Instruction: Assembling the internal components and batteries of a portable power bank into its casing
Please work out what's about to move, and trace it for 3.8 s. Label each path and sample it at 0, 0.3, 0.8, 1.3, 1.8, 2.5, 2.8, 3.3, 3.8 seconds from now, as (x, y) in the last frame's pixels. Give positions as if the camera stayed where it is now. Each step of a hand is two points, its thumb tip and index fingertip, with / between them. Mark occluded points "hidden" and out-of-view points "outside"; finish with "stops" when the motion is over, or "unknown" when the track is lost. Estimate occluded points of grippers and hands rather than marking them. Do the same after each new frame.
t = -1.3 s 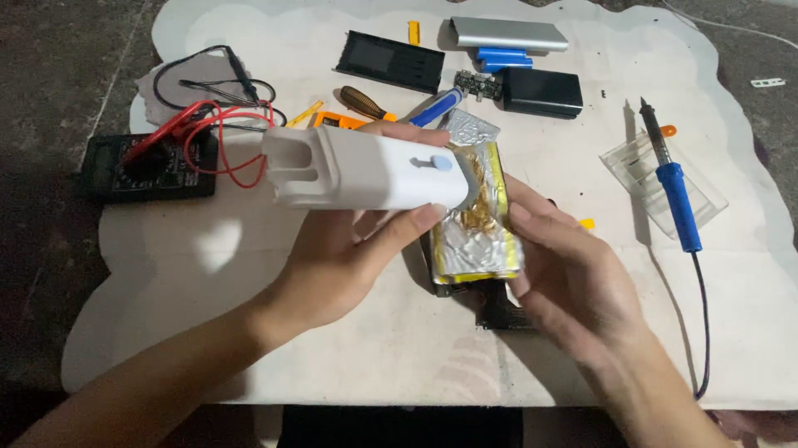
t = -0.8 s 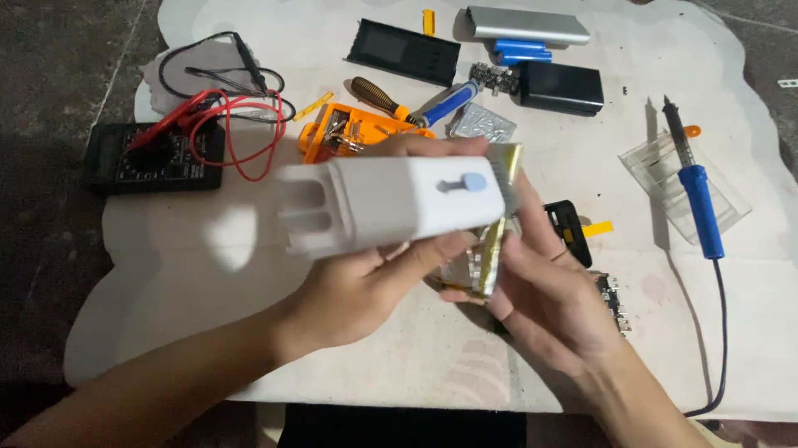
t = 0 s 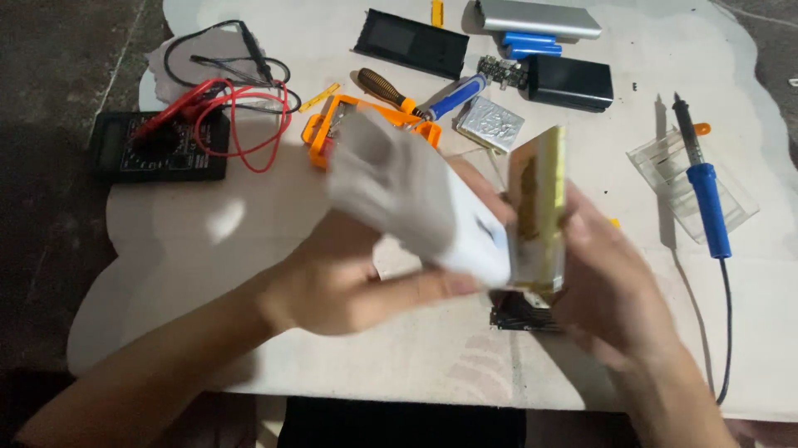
white cleaning brush tool: (421, 205) (293, 72) outside outside (286, 62) (334, 55) (324, 77) (336, 82) (336, 82)
large silver pouch battery: (536, 212) (542, 210) (505, 235) (519, 244) (519, 244) (519, 244) (519, 244) (524, 247) (438, 148)
black plastic casing panel: (413, 46) (413, 46) (413, 46) (409, 24) (431, 144) (677, 72) (695, 84) (607, 133) (599, 149)
left hand: (471, 281)/(491, 213) (382, 117)/(364, 63) (264, 12)/outside (281, 27)/outside (382, 116)/(352, 18) (351, 105)/(329, 41) (338, 98)/(313, 46) (511, 280)/(535, 202) (443, 178)/(435, 105)
right hand: (558, 227)/(516, 167) (534, 268)/(575, 159) (485, 252)/(479, 166) (421, 63)/(439, 38) (441, 168)/(404, 118) (770, 46)/(625, 49) (776, 64)/(649, 57) (638, 121)/(610, 124) (622, 123)/(605, 102)

